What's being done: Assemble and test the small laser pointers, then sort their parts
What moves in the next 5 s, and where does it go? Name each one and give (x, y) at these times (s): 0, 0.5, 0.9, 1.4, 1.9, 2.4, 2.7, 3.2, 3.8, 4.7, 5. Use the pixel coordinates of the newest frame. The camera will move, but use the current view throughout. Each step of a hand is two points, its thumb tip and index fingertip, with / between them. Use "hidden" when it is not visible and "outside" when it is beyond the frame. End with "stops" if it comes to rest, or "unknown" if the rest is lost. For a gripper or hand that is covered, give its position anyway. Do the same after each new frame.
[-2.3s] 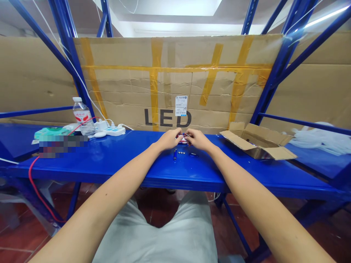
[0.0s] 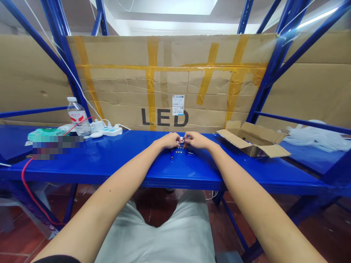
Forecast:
red laser pointer body: (180, 142) (180, 143) (179, 143) (179, 143) (170, 145) (160, 148) (159, 147) (166, 153) (170, 154) stops
left hand: (178, 146)/(179, 145) (179, 148)/(179, 146) (179, 150)/(178, 147) (179, 150)/(179, 147) (164, 147)/(163, 147) (164, 147)/(163, 146) (163, 145)/(163, 145) (169, 152)/(167, 150) (172, 153)/(170, 150) (179, 136)/(176, 136) (178, 136)/(176, 137)
right hand: (185, 141)/(185, 141) (184, 142)/(184, 142) (183, 143)/(183, 143) (182, 143)/(183, 143) (185, 140)/(187, 141) (185, 142)/(187, 142) (184, 142)/(187, 143) (184, 143)/(187, 143) (184, 144)/(188, 144) (179, 134)/(183, 132) (180, 135)/(183, 135)

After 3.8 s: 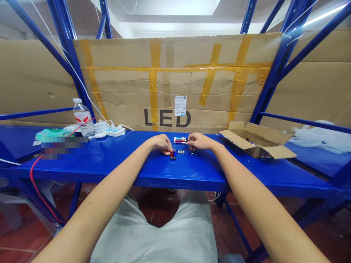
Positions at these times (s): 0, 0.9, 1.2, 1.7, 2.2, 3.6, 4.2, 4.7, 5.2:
pointer end cap with keychain clip: (189, 140) (183, 136) (183, 136) (184, 137) (192, 149) stops
left hand: (175, 153)/(172, 151) (181, 137)/(178, 137) (181, 137)/(178, 137) (182, 136)/(181, 137) (170, 138)/(171, 141) (171, 148)/(171, 149) stops
right hand: (186, 144)/(190, 144) (181, 135)/(185, 133) (182, 135)/(185, 135) (181, 138)/(185, 139) (192, 149)/(195, 149) (193, 146)/(194, 147) (192, 144)/(192, 147) (179, 147)/(174, 149) (180, 146)/(174, 148)

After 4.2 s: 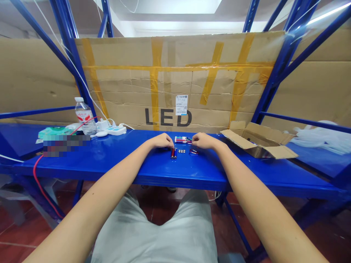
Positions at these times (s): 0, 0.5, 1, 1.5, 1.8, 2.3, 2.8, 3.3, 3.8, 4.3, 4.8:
left hand: (173, 147)/(173, 148) (172, 147)/(173, 149) (172, 147)/(173, 149) (179, 140)/(180, 141) (184, 144)/(185, 144) (183, 137)/(184, 138) (185, 140)/(182, 141) (180, 147)/(181, 148) (178, 145)/(180, 145) (180, 145)/(181, 147) (179, 147)/(182, 148)
right hand: (193, 144)/(193, 146) (179, 146)/(175, 148) (181, 145)/(174, 147) (195, 140)/(190, 141) (193, 144)/(189, 145) (189, 139)/(187, 138) (188, 141)/(186, 141) (195, 142)/(189, 142) (191, 140)/(188, 139) (188, 142)/(187, 141) (187, 143)/(186, 142)

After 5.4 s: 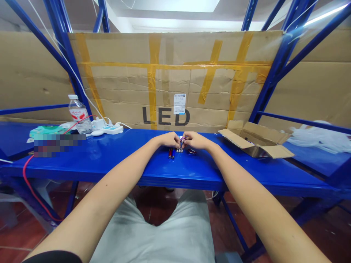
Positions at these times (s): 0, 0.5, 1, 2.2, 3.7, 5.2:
magenta laser pointer body: (179, 142) (179, 142) (179, 143) (179, 143) (166, 153) (167, 153)
left hand: (177, 148)/(179, 149) (177, 148)/(179, 149) (177, 148)/(179, 149) (178, 147)/(179, 147) (168, 152)/(168, 149) (178, 137)/(179, 135)
right hand: (185, 143)/(184, 141) (185, 144)/(184, 142) (185, 145)/(184, 143) (185, 145)/(184, 142) (187, 144)/(186, 142) (180, 137)/(175, 135)

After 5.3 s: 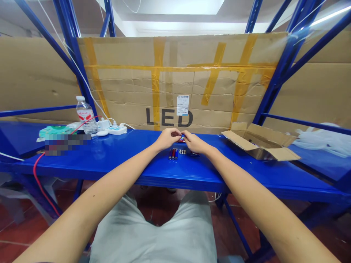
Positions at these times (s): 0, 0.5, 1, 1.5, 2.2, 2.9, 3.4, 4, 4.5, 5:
pointer end cap with keychain clip: (183, 135) (184, 135) (197, 150) stops
left hand: (180, 138)/(182, 136) (182, 139)/(184, 138) (171, 142)/(171, 141) (168, 145)/(170, 146) (170, 147)/(171, 149) (170, 147)/(171, 149) (182, 141)/(184, 141) (184, 141)/(183, 140) (187, 138)/(186, 139) (184, 139)/(181, 141)
right hand: (183, 137)/(178, 136) (184, 136)/(181, 133) (198, 148)/(198, 150) (199, 149)/(196, 148) (196, 146)/(194, 147) (195, 146)/(194, 147) (195, 142)/(189, 143) (188, 141)/(185, 139) (184, 138)/(189, 137) (183, 139)/(187, 138)

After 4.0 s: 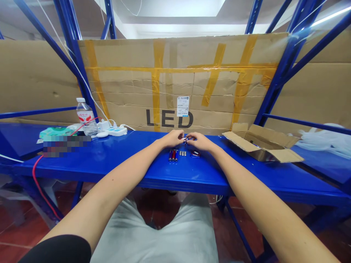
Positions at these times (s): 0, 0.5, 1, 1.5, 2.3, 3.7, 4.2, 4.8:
red laser pointer body: (184, 139) (185, 139) (183, 139) (182, 143) (181, 142) (182, 144) (173, 146) (162, 148)
left hand: (184, 142)/(183, 142) (188, 139)/(187, 140) (185, 141)/(182, 143) (182, 147)/(181, 148) (181, 145)/(179, 146) (183, 150)/(182, 147) (166, 148)/(166, 146) (165, 148)/(165, 146)

